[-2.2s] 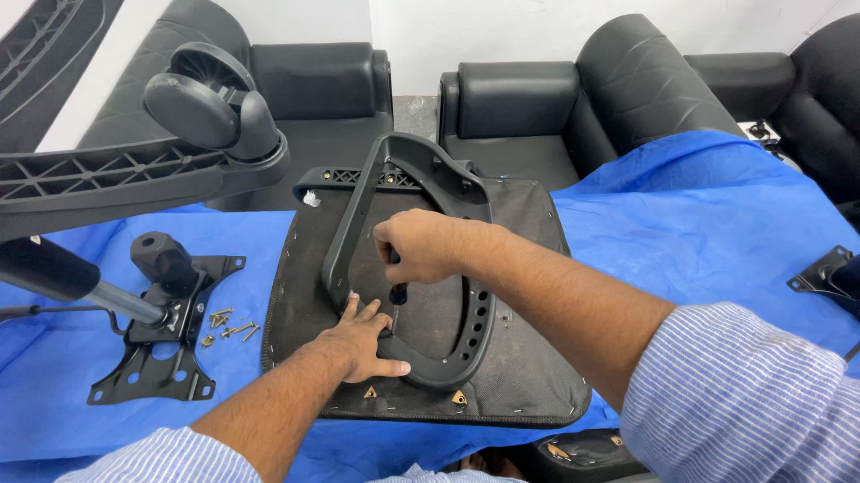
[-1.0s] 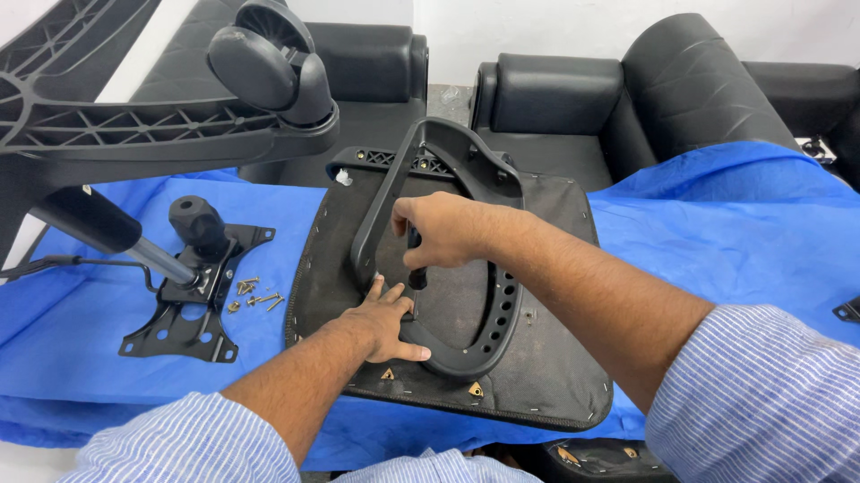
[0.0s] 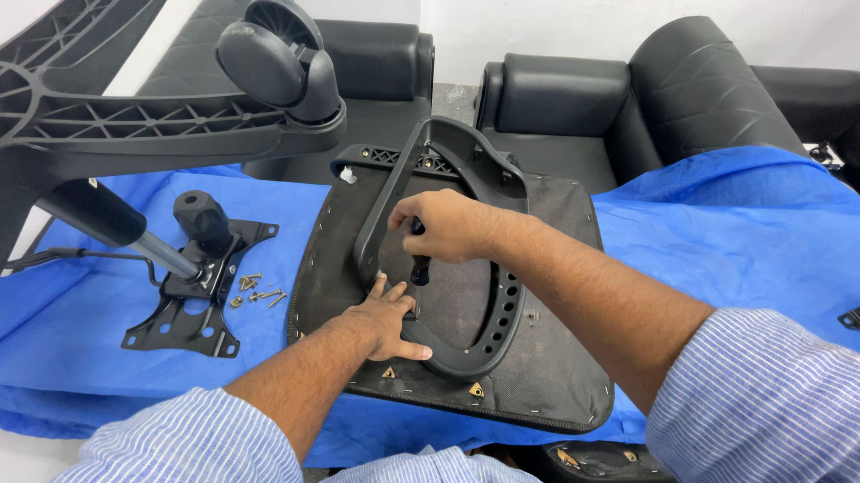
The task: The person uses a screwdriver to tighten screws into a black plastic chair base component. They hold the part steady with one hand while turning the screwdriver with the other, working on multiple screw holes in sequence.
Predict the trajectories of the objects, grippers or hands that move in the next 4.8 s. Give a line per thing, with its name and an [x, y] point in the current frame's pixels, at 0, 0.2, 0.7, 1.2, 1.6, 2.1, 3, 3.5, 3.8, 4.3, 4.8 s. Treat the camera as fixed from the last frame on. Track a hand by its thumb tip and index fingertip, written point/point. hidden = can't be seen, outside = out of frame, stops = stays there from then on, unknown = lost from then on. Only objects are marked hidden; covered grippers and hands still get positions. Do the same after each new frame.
right hand: [413, 246]/[399, 228] [410, 244]/[413, 227] [408, 260]/[410, 253] [413, 256]/[407, 227] [426, 258]/[433, 242] [419, 246]/[420, 242] [417, 257]/[431, 239] [424, 264]/[409, 237] [407, 243]/[406, 236] [408, 250]/[410, 215] [402, 248]/[404, 236]

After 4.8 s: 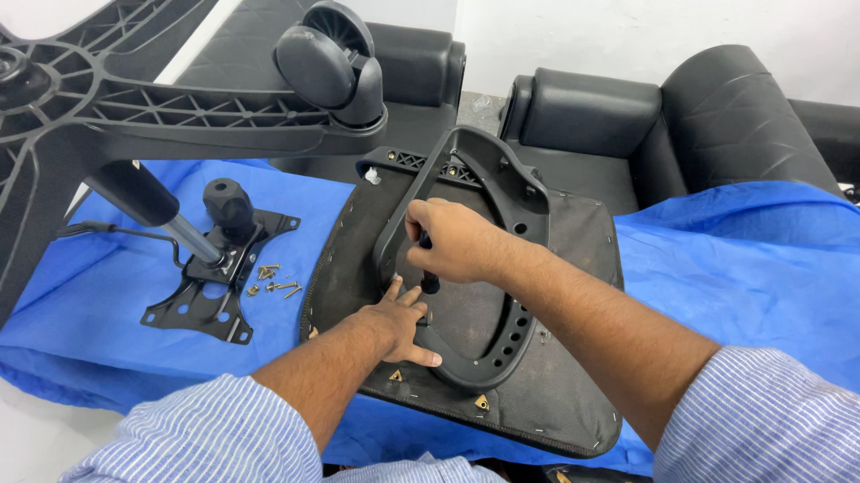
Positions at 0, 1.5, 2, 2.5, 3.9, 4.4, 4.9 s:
right hand: [421, 256]/[425, 244] [417, 245]/[413, 231] [404, 228]/[413, 229] [420, 224]/[399, 228] [423, 220]/[408, 234] [423, 215]/[413, 226] [428, 217]/[414, 238]

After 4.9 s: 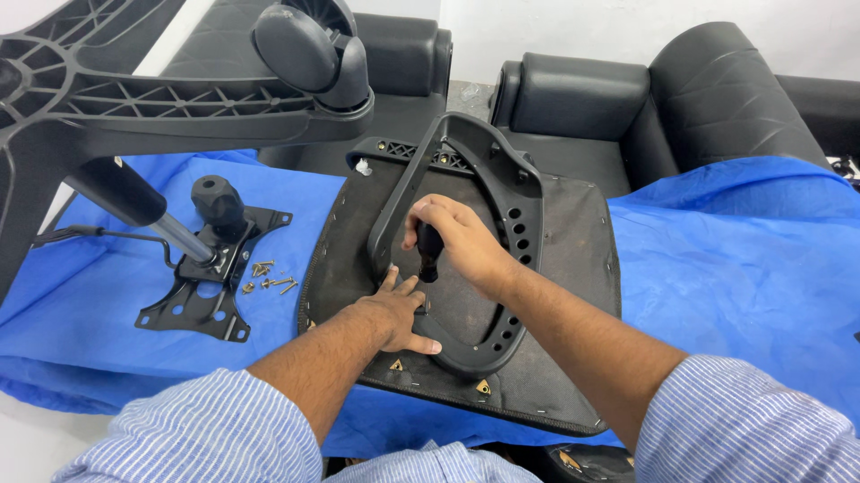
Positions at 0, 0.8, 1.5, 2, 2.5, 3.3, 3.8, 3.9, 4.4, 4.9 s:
left hand: [439, 353]/[422, 295] [438, 355]/[420, 297] [439, 356]/[422, 296] [440, 354]/[422, 295] [440, 353]/[421, 295] [439, 354]/[420, 295] [439, 355]/[422, 297] [440, 354]/[421, 296] [440, 355]/[421, 296] [440, 332]/[429, 297]

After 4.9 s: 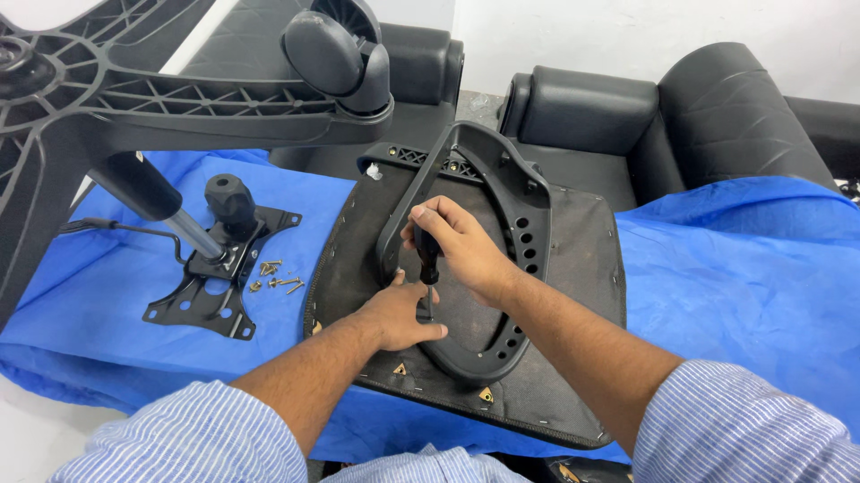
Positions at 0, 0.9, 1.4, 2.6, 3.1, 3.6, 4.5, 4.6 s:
left hand: [444, 336]/[434, 301] [432, 316]/[420, 303] [428, 316]/[419, 306] [432, 318]/[424, 295] [429, 318]/[420, 301] stops
right hand: [418, 209]/[409, 223] [426, 211]/[405, 227] [420, 203]/[412, 217] [421, 211]/[413, 217] [427, 205]/[414, 215] [426, 225]/[415, 220] [426, 265]/[426, 249] [427, 266]/[431, 253]

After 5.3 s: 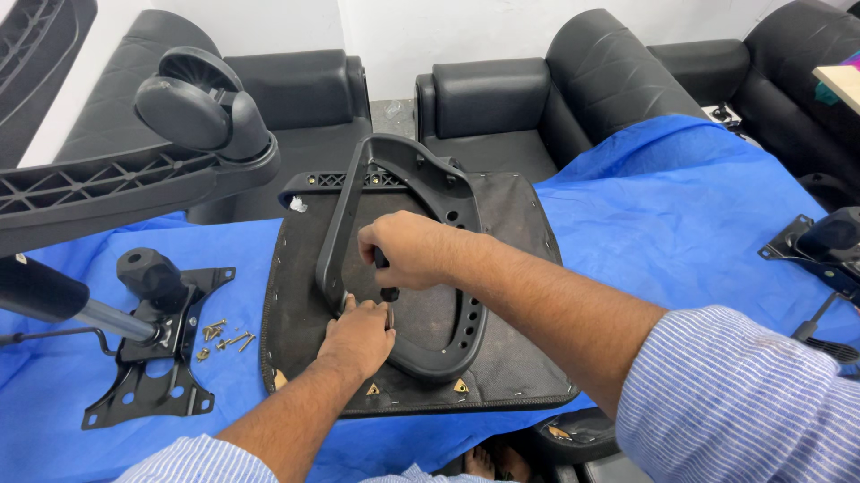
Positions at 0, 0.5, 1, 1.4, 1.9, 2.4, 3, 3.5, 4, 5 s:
black-handled screwdriver: [388, 287] [384, 280] [385, 281] [384, 277] [384, 284] [390, 279] [390, 281] [394, 274] [389, 274] [388, 264]
right hand: [388, 278]/[379, 263] [366, 268]/[376, 245] [367, 268]/[378, 238] [382, 265]/[365, 233] [374, 267]/[358, 240] [373, 249]/[376, 239] [383, 271]/[367, 243] [384, 253]/[393, 236] [383, 263]/[378, 251] [379, 245]/[376, 235]

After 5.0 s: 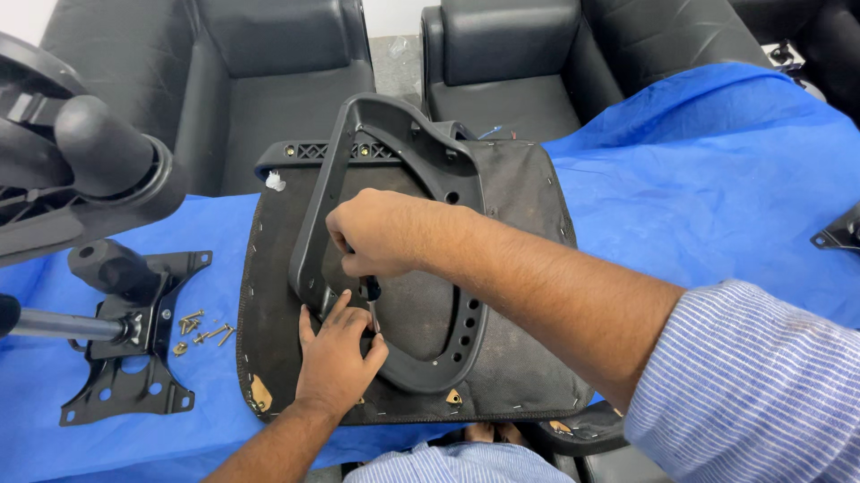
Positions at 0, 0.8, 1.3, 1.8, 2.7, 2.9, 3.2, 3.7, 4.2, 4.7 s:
black-handled screwdriver: [368, 284] [371, 285] [368, 292] [362, 287] [351, 315] [347, 319] [355, 313] stops
left hand: [379, 340]/[370, 332] [381, 341]/[374, 332] [380, 338]/[373, 331] [377, 336]/[369, 330] [387, 350]/[376, 323] [387, 354]/[365, 316] [391, 364]/[373, 320] [380, 343]/[378, 329] [375, 345]/[372, 333] [381, 361]/[372, 337]
right hand: [357, 264]/[355, 251] [347, 272]/[355, 249] [366, 283]/[341, 260] [356, 267]/[341, 239] [305, 285]/[315, 269] [307, 291]/[302, 274] [324, 274]/[301, 275] [336, 251]/[330, 257] [353, 237]/[329, 262] [333, 254]/[324, 258]

